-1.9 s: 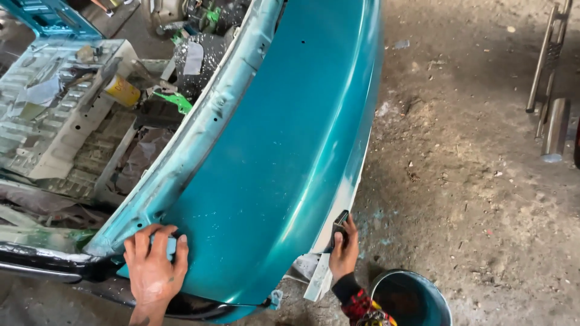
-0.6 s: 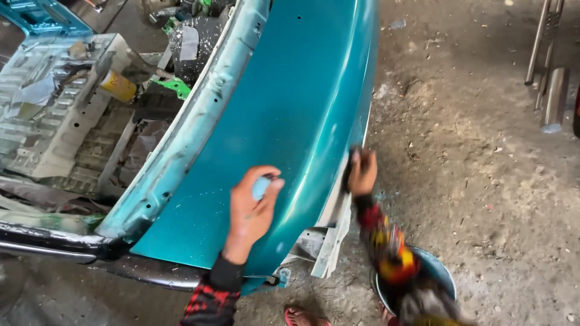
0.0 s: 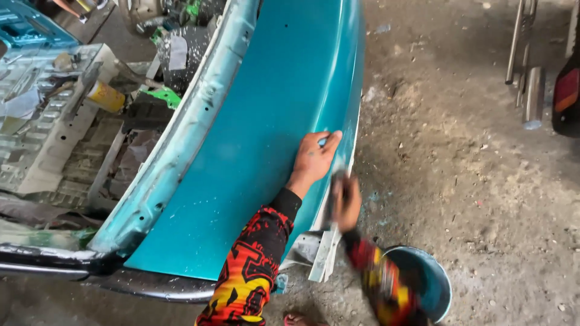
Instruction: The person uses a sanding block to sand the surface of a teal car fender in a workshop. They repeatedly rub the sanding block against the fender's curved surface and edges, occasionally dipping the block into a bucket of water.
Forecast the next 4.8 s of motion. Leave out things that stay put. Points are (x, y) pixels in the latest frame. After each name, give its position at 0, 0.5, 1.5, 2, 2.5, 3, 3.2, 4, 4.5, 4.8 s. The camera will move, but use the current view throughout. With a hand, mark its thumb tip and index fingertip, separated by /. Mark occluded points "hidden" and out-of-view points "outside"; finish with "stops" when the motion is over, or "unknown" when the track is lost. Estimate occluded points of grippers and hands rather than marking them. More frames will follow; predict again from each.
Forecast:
dark sanding block with sandpaper: (337, 196) (334, 204) (350, 149) (337, 199) (337, 206) (349, 176) (343, 200) (344, 198) (338, 215) (343, 188)
small blue and yellow sponge: (324, 141) (182, 217) (183, 215) (182, 219) (182, 218) (182, 218) (181, 219) (178, 217) (178, 217) (182, 214)
left hand: (340, 130)/(333, 145) (203, 209)/(192, 203) (195, 212)/(181, 206) (194, 210)/(183, 208) (194, 209)/(182, 207) (195, 212)/(181, 207) (193, 211)/(180, 205) (190, 209)/(177, 205) (191, 213)/(179, 206) (192, 207)/(179, 204)
right hand: (338, 176)/(343, 171) (340, 191)/(342, 182) (352, 141)/(354, 145) (340, 181)/(341, 176) (341, 191)/(345, 180) (351, 168)/(356, 161) (346, 188)/(352, 179) (348, 187)/(352, 180) (342, 208)/(342, 201) (347, 178)/(350, 175)

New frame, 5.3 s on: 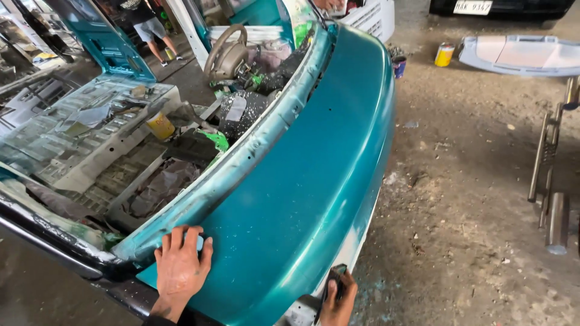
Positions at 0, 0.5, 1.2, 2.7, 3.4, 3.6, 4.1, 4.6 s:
dark sanding block with sandpaper: (333, 283) (352, 263) (335, 282) (363, 240) (349, 254) (351, 250) (334, 283) (334, 275)
right hand: (340, 273)/(345, 269) (357, 252)/(362, 251) (341, 272)/(351, 268) (366, 235)/(368, 235) (351, 242)/(362, 233) (351, 241)/(366, 229) (339, 273)/(346, 260) (339, 272)/(348, 258)

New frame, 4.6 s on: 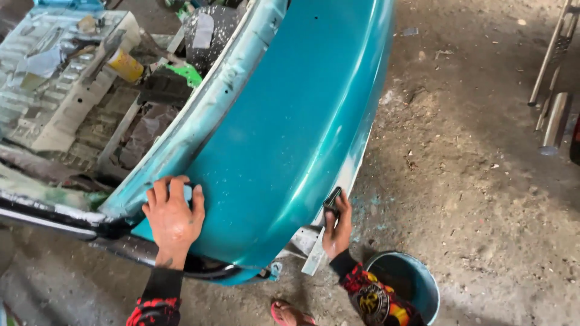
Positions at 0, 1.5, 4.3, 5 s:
dark sanding block with sandpaper: (332, 205) (359, 161) hidden (361, 168)
small blue and yellow sponge: (186, 193) (187, 199) hidden (349, 305)
right hand: (336, 201)/(345, 188) (361, 160)/(364, 153) unknown

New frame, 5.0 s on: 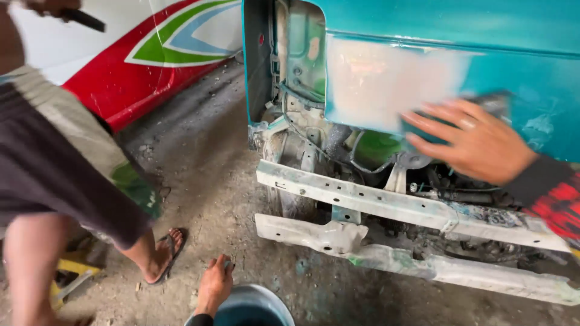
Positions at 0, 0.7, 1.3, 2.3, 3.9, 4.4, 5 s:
dark sanding block with sandpaper: (458, 120) (398, 95) (488, 125) (396, 98) (397, 77) (455, 83) (543, 93)
small blue and yellow sponge: (227, 265) (228, 262) (236, 265) (234, 263) hidden hidden (239, 260)
right hand: (429, 138)/(397, 132) (395, 123)/(370, 121) (443, 137)/(420, 130) (385, 123)/(364, 119) (362, 95)/(358, 79) unknown

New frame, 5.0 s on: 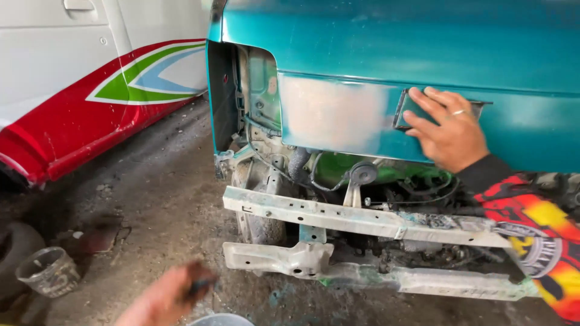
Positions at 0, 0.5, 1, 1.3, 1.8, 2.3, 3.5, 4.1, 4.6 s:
dark sanding block with sandpaper: (437, 112) (394, 103) (301, 205) (356, 218) (415, 127) (398, 103) (346, 105) (342, 157) (299, 134)
small blue and yellow sponge: (199, 285) (297, 62) (232, 183) (340, 151) (399, 127) (340, 35) hidden (333, 34) (340, 24)
left hand: (217, 278)/(220, 278) (298, 73)/(307, 72) (234, 187)/(226, 179) (349, 144)/(317, 146) (426, 104)/(389, 128) (404, 102)/(383, 96) (356, 94)/(330, 89) (276, 117)/(255, 123) (302, 131)/(277, 125)
right hand: (400, 127)/(388, 120) (361, 117)/(358, 110) (315, 177)/(298, 180) (358, 182)/(330, 188) (400, 130)/(389, 123) (355, 55)/(346, 34) (336, 55)/(333, 53) (338, 56)/(325, 44) (345, 38)/(327, 24)

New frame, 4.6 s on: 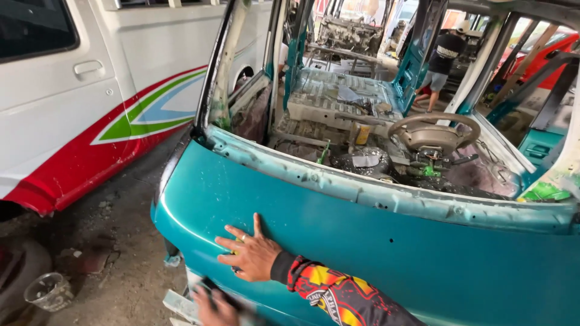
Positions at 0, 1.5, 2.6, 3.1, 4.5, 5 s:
dark sanding block with sandpaper: (214, 294) (227, 309) (238, 320) (206, 314) (255, 321) (211, 312)
left hand: (218, 291)/(198, 286) (234, 305)/(216, 297) (239, 318)/(221, 312) (213, 310)/(196, 307) (258, 324)/(239, 314) (229, 312)/(211, 305)
right hand: (234, 270)/(223, 258) (222, 271)/(232, 266) (221, 275)/(216, 262) (220, 274)/(212, 258) (217, 266)/(224, 266) (221, 269)/(227, 268)

